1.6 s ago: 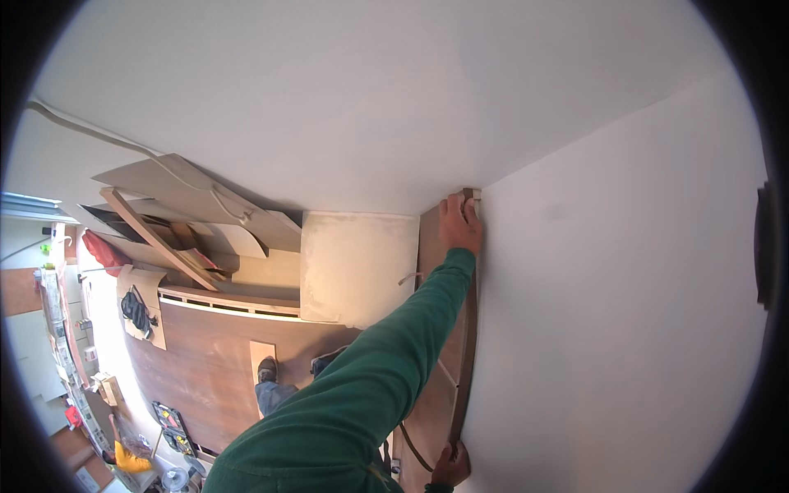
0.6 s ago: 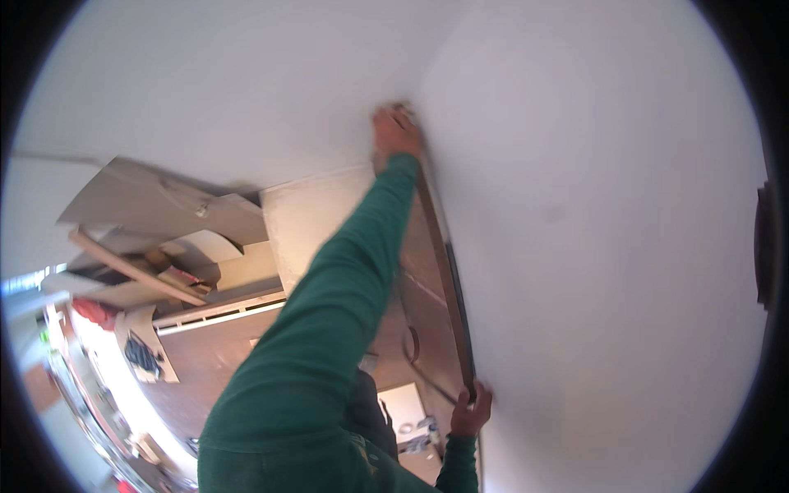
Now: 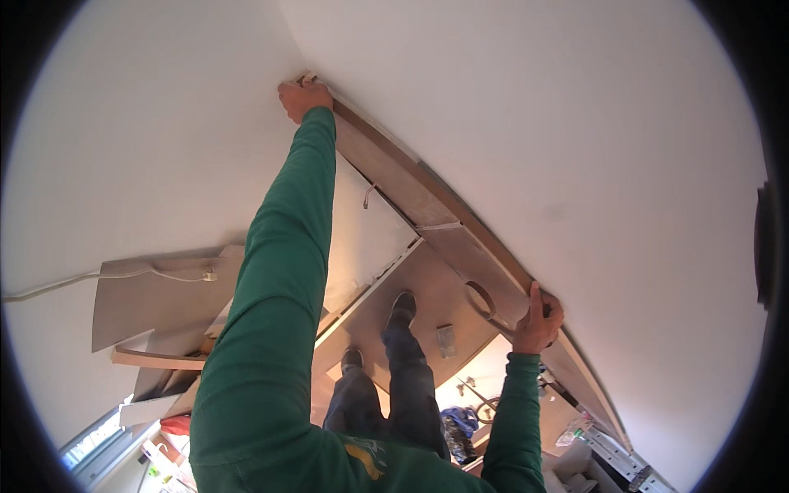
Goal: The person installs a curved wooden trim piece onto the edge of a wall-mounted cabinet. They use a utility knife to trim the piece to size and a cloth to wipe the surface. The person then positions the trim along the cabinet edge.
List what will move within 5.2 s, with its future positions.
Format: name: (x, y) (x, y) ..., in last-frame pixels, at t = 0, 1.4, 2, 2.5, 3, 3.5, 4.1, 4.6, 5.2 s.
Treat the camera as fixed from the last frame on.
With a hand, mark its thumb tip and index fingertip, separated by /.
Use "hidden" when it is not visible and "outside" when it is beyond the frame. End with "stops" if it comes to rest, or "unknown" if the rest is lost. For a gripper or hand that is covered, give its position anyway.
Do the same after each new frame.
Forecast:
long brown edge banding strip: (505, 256) (391, 149) (375, 133) (375, 133) (373, 134) (376, 132) (373, 141) (422, 195) (489, 257)
left hand: (308, 82)/(297, 87) (311, 79)/(299, 85) (313, 78)/(297, 84) (309, 79)/(297, 84) (320, 80)/(302, 88) (357, 111)/(321, 100) (353, 108)/(321, 89) (347, 103)/(317, 78) (345, 104)/(316, 80)
right hand: (535, 311)/(537, 285) (417, 186)/(399, 156) (395, 173)/(383, 142) (396, 172)/(386, 140) (393, 170)/(385, 139) (399, 169)/(388, 138) (394, 179)/(392, 144) (438, 228)/(447, 217) (529, 296)/(534, 311)

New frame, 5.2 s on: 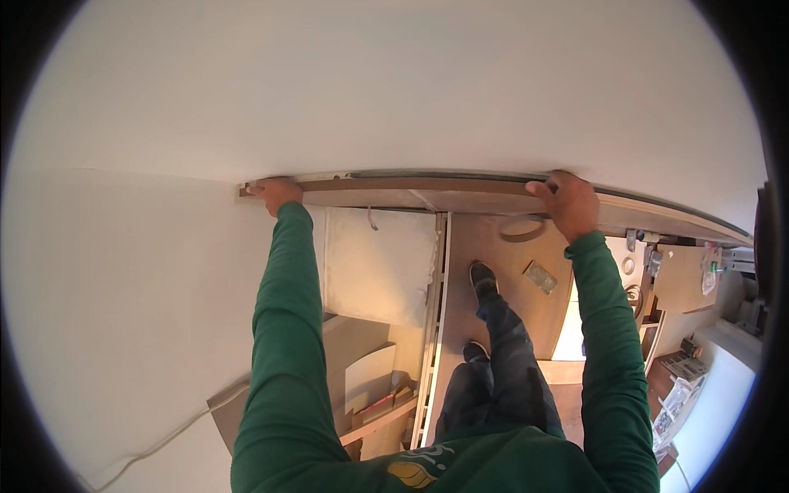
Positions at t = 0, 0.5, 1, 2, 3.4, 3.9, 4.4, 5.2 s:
long brown edge banding strip: (475, 186) (515, 191) (529, 191) (534, 188) (619, 181) (564, 174) (647, 202) (672, 207)
left hand: (287, 178)/(255, 182) (279, 183)/(258, 183) (278, 182)/(259, 181) (277, 182)/(260, 182) (574, 184)/(567, 163) (564, 173)/(562, 163) (556, 179)/(559, 174) (546, 177)/(547, 170)
right hand: (533, 188)/(553, 196) (584, 199)/(598, 205) (594, 192)/(613, 205) (594, 192)/(611, 205) (579, 163)/(586, 158) (581, 160)/(595, 157) (683, 224)/(688, 235) (717, 237)/(724, 244)

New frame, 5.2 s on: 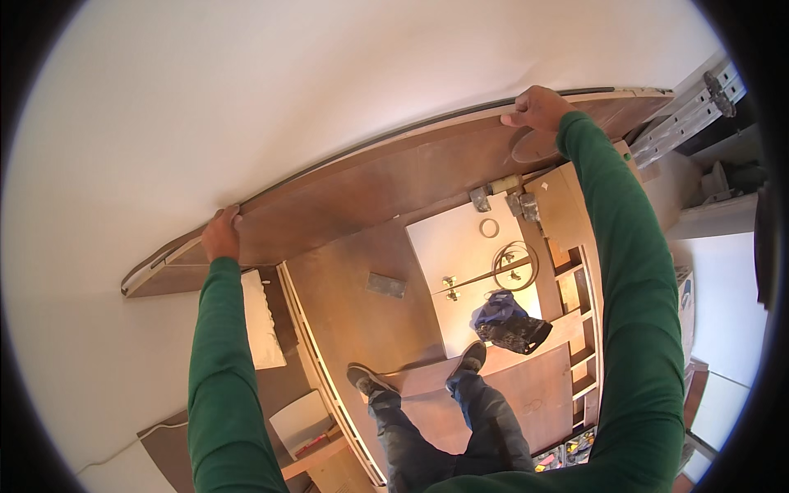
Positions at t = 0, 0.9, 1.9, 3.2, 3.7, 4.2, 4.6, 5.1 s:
long brown edge banding strip: (370, 148) (375, 148) (387, 140) (460, 114) (483, 111) (509, 105) (506, 126) (461, 113)
left hand: (236, 214)/(235, 208) (230, 219)/(233, 210) (232, 217)/(233, 207) (439, 119)/(438, 117) (440, 123)/(441, 117) (439, 120)/(442, 116) (433, 124)/(436, 117) (433, 127)/(437, 120)
right hand: (502, 123)/(532, 122) (493, 111)/(511, 100) (492, 111)/(506, 105) (482, 105)/(482, 104) (531, 123)/(532, 111) (591, 127)/(586, 149) (633, 226)/(627, 238) (591, 185)/(588, 188)

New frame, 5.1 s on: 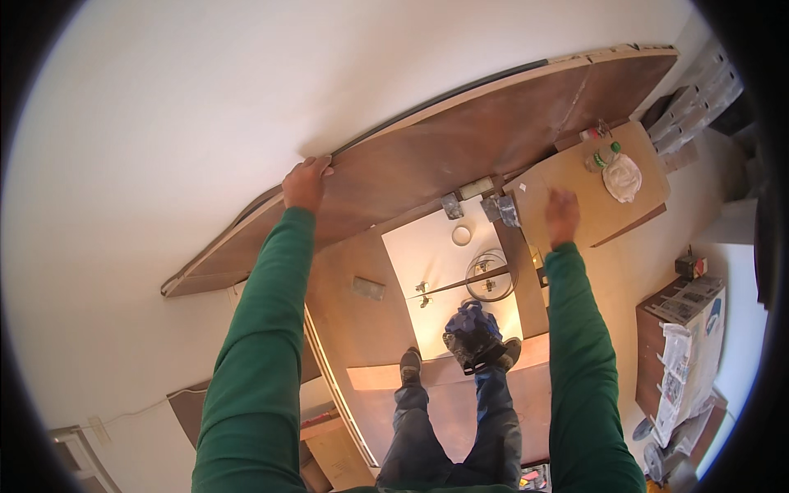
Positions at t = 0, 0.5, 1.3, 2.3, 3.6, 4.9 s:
long brown edge banding strip: (351, 149) (356, 149) (383, 131) (389, 133) (359, 146) (425, 112)
left hand: (322, 172)/(326, 165) (325, 171)/(329, 163) (321, 177)/(328, 163) (322, 175)/(325, 165) (320, 172)/(324, 163) (474, 86)/(476, 76)
right hand: (546, 192)/(547, 193) (415, 136)/(411, 119) (501, 79)/(526, 78) (503, 76)/(529, 73) (512, 74)/(535, 65) (482, 83)/(500, 72)

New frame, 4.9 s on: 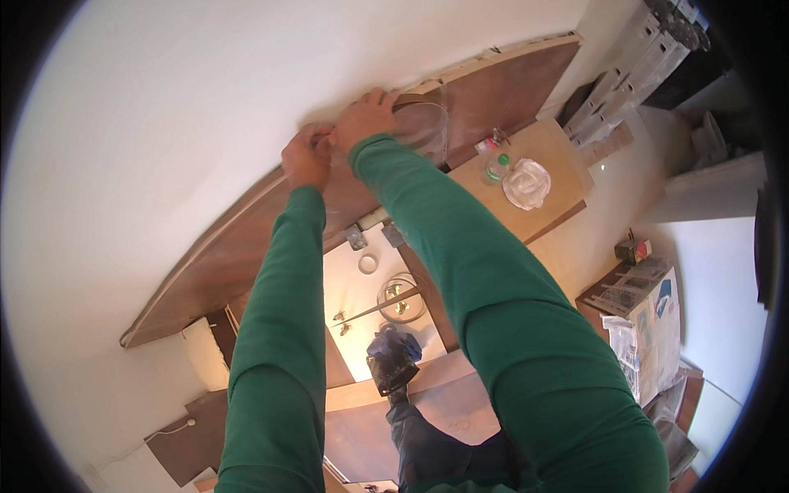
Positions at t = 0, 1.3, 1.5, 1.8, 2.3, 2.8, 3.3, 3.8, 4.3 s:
long brown edge banding strip: (279, 177) (343, 130) (346, 128) (350, 126) (385, 110) (361, 123) (389, 140) (451, 115) (362, 128)
left hand: (322, 140)/(324, 129) (319, 152)/(318, 144) (318, 155)/(317, 147) (322, 153)/(320, 143) (322, 151)/(320, 144) (316, 158)/(321, 148) (315, 162)/(318, 153) (289, 156)/(288, 154) (303, 157)/(309, 146)
right hand: (332, 134)/(354, 116) (381, 125)/(385, 112) (395, 123)/(399, 115) (412, 100)/(430, 131) (516, 83)/(521, 120) (511, 138)/(511, 146) (508, 147)/(503, 151) (605, 106)/(610, 109) (487, 116)/(486, 107)

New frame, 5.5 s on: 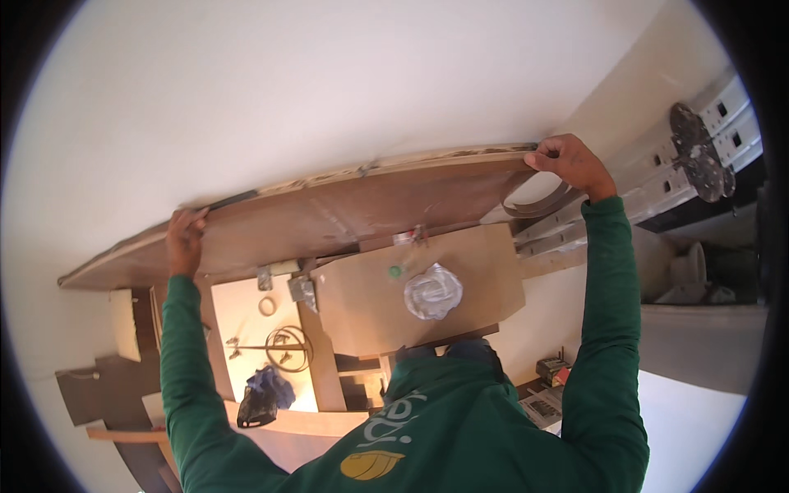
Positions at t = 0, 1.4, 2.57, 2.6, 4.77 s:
long brown edge banding strip: (290, 196) (356, 176) (390, 188) (404, 196) hidden
left hand: (196, 219)/(203, 210) (184, 222)/(190, 214) (243, 238)/(231, 222) (304, 251)/(289, 234) unknown
right hand: (528, 159)/(547, 168) (555, 155)/(553, 161) (582, 186)/(581, 196) (582, 195)/(582, 205) (299, 444)/(301, 442)

